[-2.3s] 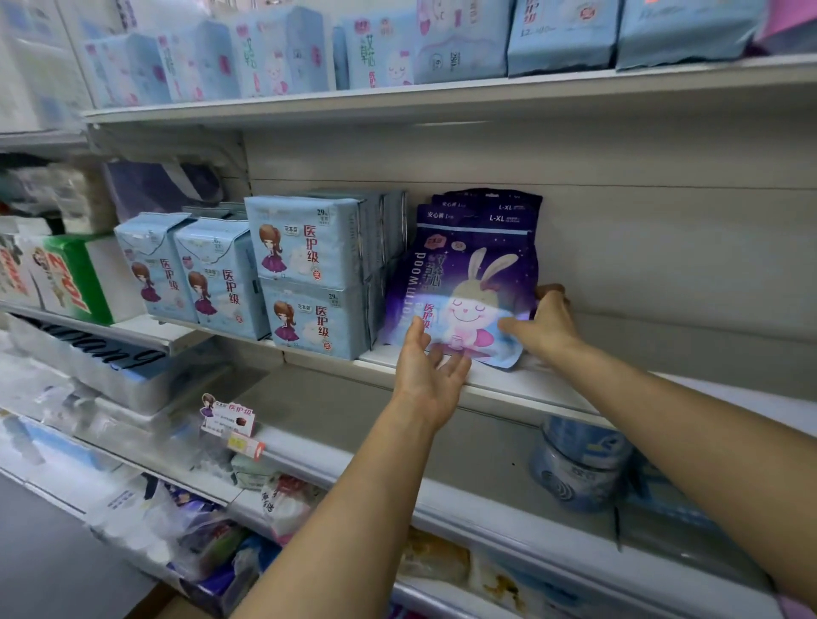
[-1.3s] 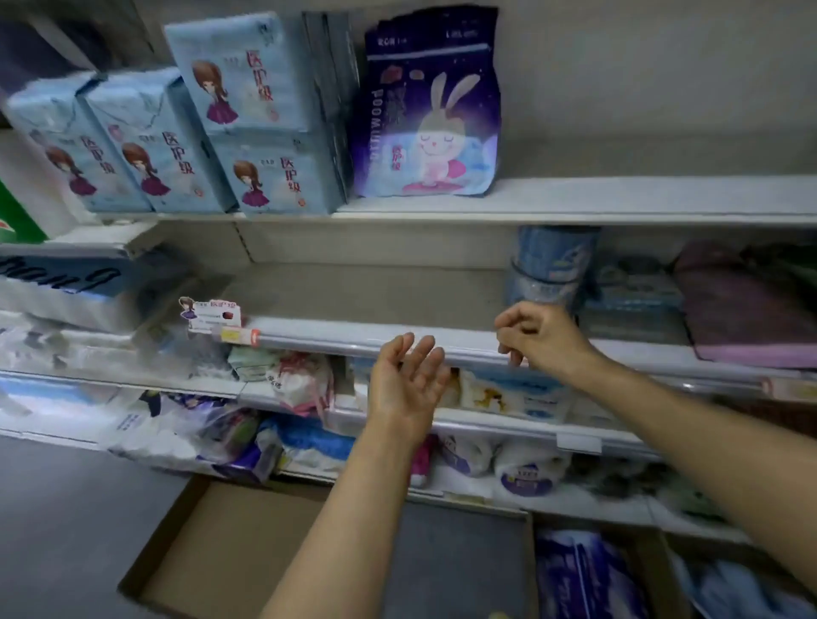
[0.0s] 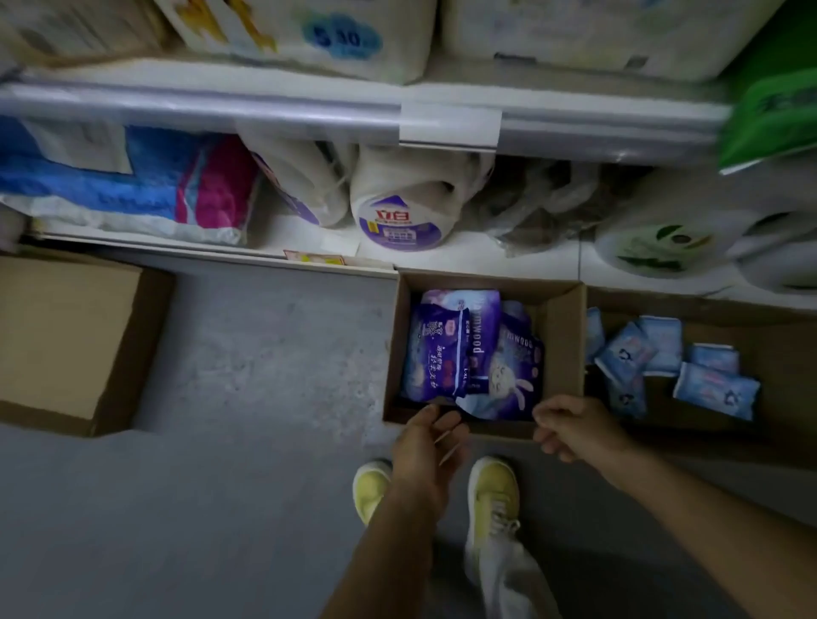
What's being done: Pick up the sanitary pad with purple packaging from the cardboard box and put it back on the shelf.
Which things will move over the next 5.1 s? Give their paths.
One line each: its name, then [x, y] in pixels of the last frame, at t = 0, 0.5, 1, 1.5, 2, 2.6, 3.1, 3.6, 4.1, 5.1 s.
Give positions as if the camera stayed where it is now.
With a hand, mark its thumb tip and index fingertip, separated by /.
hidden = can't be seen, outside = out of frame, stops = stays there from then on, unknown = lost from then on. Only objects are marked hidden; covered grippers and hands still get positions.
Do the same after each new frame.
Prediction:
purple rabbit sanitary pad pack: [475, 319] [475, 319] [471, 346] [522, 352] hidden hidden hidden hidden hidden hidden
purple rabbit sanitary pad pack: [437, 351] [440, 349] [421, 336] [411, 339] [311, 191] hidden hidden hidden hidden hidden
left hand: [438, 412]/[450, 409] [479, 398]/[446, 373] [426, 367]/[420, 355] [412, 360]/[421, 343] unknown
right hand: [540, 415]/[531, 416] [485, 379]/[489, 376] [493, 363]/[494, 361] [572, 315]/[579, 324] unknown

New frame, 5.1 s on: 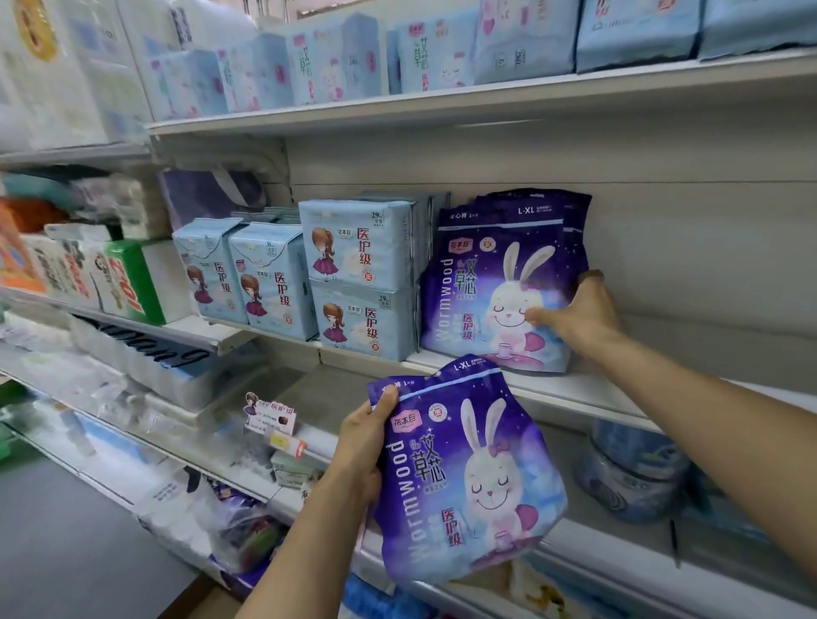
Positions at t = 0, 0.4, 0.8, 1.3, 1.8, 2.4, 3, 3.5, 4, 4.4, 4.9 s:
purple rabbit sanitary pad pack: [465, 472] [469, 467] [475, 471] [561, 474] [719, 458] [703, 276] [656, 260] [662, 258] stops
left hand: [405, 391]/[410, 407] [409, 386]/[415, 398] [414, 389]/[419, 405] [481, 388]/[492, 398] [640, 366]/[638, 372] [630, 315]/[624, 282] [662, 321]/[654, 300] [684, 310]/[661, 296] [754, 334]/[743, 323] outside outside
right hand: [522, 315]/[567, 286] [524, 324]/[582, 288] [532, 332]/[583, 297] [617, 421]/[609, 394] outside/[794, 470] [738, 321]/[751, 306] [679, 306]/[687, 298] [704, 297]/[748, 284] outside outside outside

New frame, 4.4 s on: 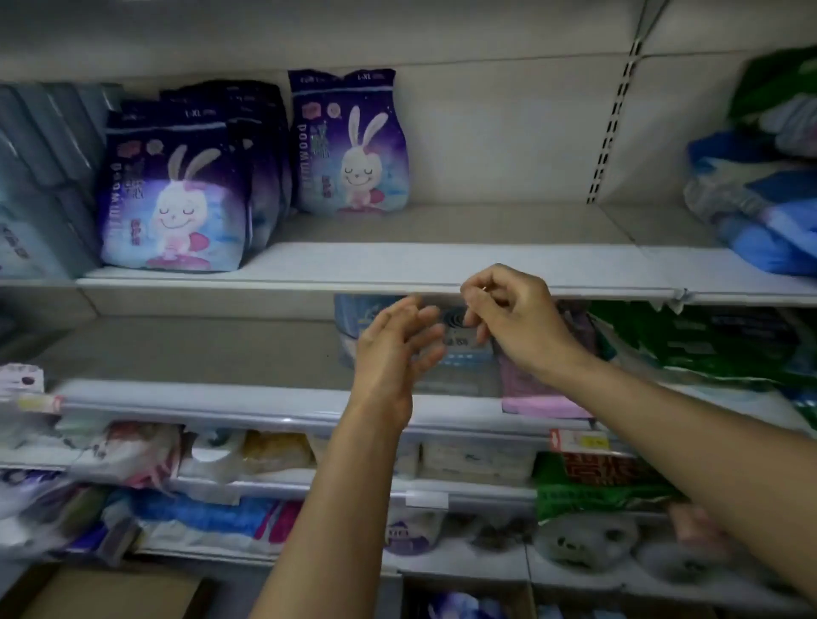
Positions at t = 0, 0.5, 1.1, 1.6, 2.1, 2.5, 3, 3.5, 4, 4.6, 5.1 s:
purple rabbit sanitary pad pack: hidden outside outside outside outside outside outside [493, 586] [440, 488] [369, 399] [422, 416]
purple rabbit sanitary pad pack: hidden outside outside outside outside outside outside [384, 595] [321, 505] [223, 384] [260, 361]
left hand: [417, 303]/[423, 297] [429, 491]/[431, 482] outside outside outside outside outside outside/[380, 614] [333, 536]/[344, 522] [321, 436]/[311, 413] [327, 436]/[316, 409]
right hand: [470, 290]/[467, 299] [512, 512]/[513, 524] outside outside outside outside outside [514, 569]/[512, 562] [471, 496]/[473, 479] [416, 398]/[425, 385] [480, 387]/[466, 371]

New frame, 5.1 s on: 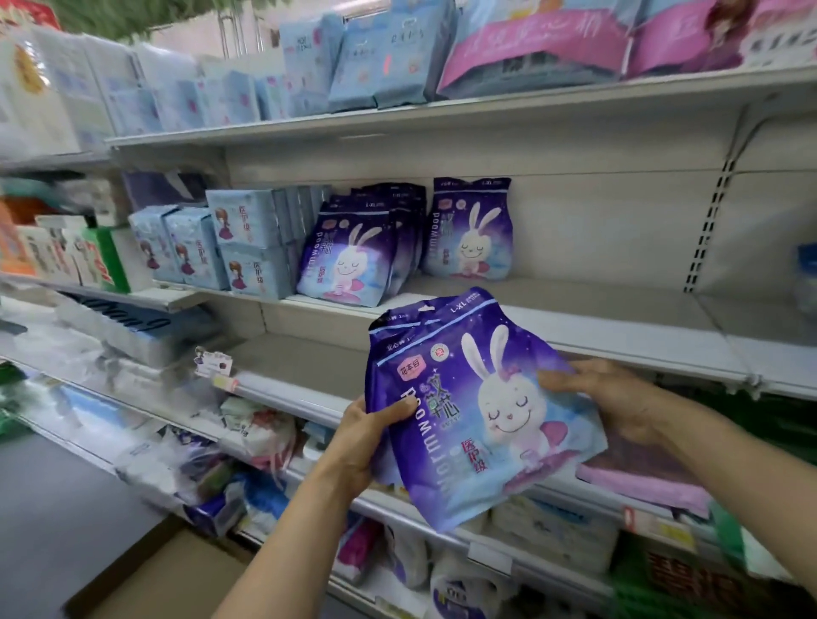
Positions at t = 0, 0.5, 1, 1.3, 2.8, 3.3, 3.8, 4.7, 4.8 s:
purple rabbit sanitary pad pack: [488, 408] [538, 297] [515, 250] [482, 239] [476, 192] [476, 192] hidden hidden hidden
purple rabbit sanitary pad pack: [387, 357] [397, 314] [363, 256] [356, 251] [437, 241] [518, 250] [479, 248] [468, 249] [468, 249]
left hand: [422, 410]/[416, 398] [375, 314]/[381, 319] [324, 249]/[325, 253] [319, 243]/[320, 246] [393, 227]/[393, 231] [437, 260]/[434, 252] [440, 265]/[440, 262] [436, 273]/[440, 271] [449, 285]/[456, 284]
right hand: [530, 392]/[527, 390] [560, 296]/[567, 300] [529, 275]/[538, 263] [496, 258]/[507, 246] [442, 232]/[447, 235] [512, 263]/[525, 254] [488, 257]/[496, 254] [524, 254]/[519, 283] [531, 272]/[522, 302]

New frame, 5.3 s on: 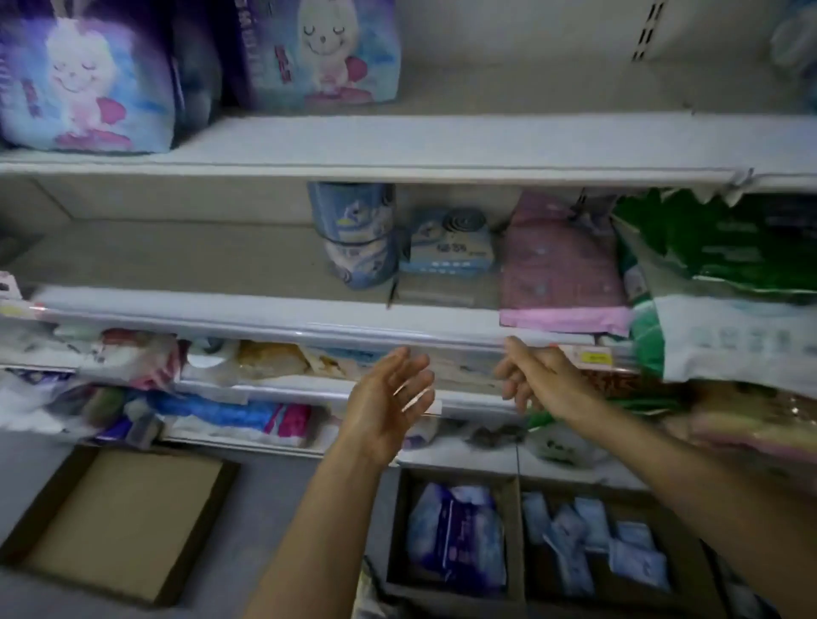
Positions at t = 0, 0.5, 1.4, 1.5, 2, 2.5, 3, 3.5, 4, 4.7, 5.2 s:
purple rabbit sanitary pad pack: [475, 546] [475, 546] [474, 536] [475, 536] [491, 528] [492, 524] [498, 504] [523, 461] [571, 367] [484, 319] [428, 134]
purple rabbit sanitary pad pack: [428, 527] [428, 527] [428, 527] [428, 527] [436, 533] [444, 537] [417, 511] [405, 469] [362, 428] [351, 420] [325, 303]
left hand: [408, 355]/[419, 350] [423, 494]/[424, 491] [455, 549]/[453, 551] [464, 543]/[464, 544] [451, 556]/[441, 569] [444, 551]/[441, 542] [421, 517]/[414, 512] [392, 443]/[373, 450] [323, 391]/[318, 400] [332, 317]/[356, 309] [183, 202]/[202, 200]
right hand: [507, 339]/[498, 378] [509, 518]/[507, 536] [457, 584]/[472, 548] [459, 577]/[483, 542] [492, 549]/[498, 536] [499, 543]/[504, 547] [512, 506]/[517, 507] [550, 451]/[551, 453] [619, 351]/[618, 354] [523, 277]/[533, 298] [482, 90]/[487, 86]

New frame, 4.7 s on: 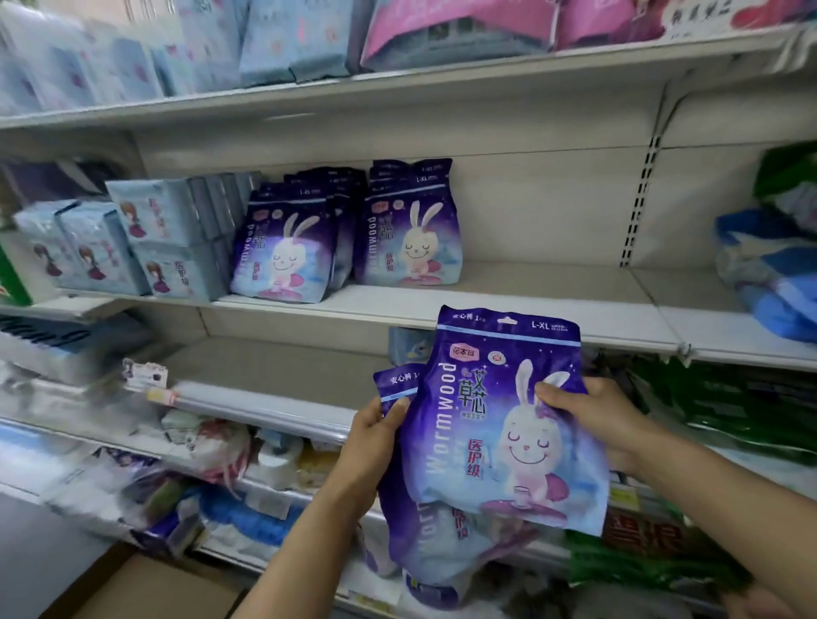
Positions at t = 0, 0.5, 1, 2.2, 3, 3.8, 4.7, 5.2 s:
purple rabbit sanitary pad pack: [508, 419] [474, 301] [424, 218] [409, 241] hidden hidden hidden hidden
purple rabbit sanitary pad pack: [406, 491] [394, 397] [345, 344] [356, 326] [399, 243] [392, 242] [399, 239] hidden
left hand: [409, 402]/[424, 399] [336, 328]/[345, 328] [307, 279]/[313, 283] [323, 268]/[328, 274] [325, 229]/[320, 217] [369, 264]/[373, 254] [418, 367]/[426, 360] [459, 578]/[466, 579]
right hand: [534, 391]/[539, 405] [506, 284]/[509, 282] [452, 210]/[446, 210] [434, 233]/[455, 215] [421, 258]/[429, 249] [426, 264]/[459, 241] [491, 370]/[490, 374] [538, 612]/outside

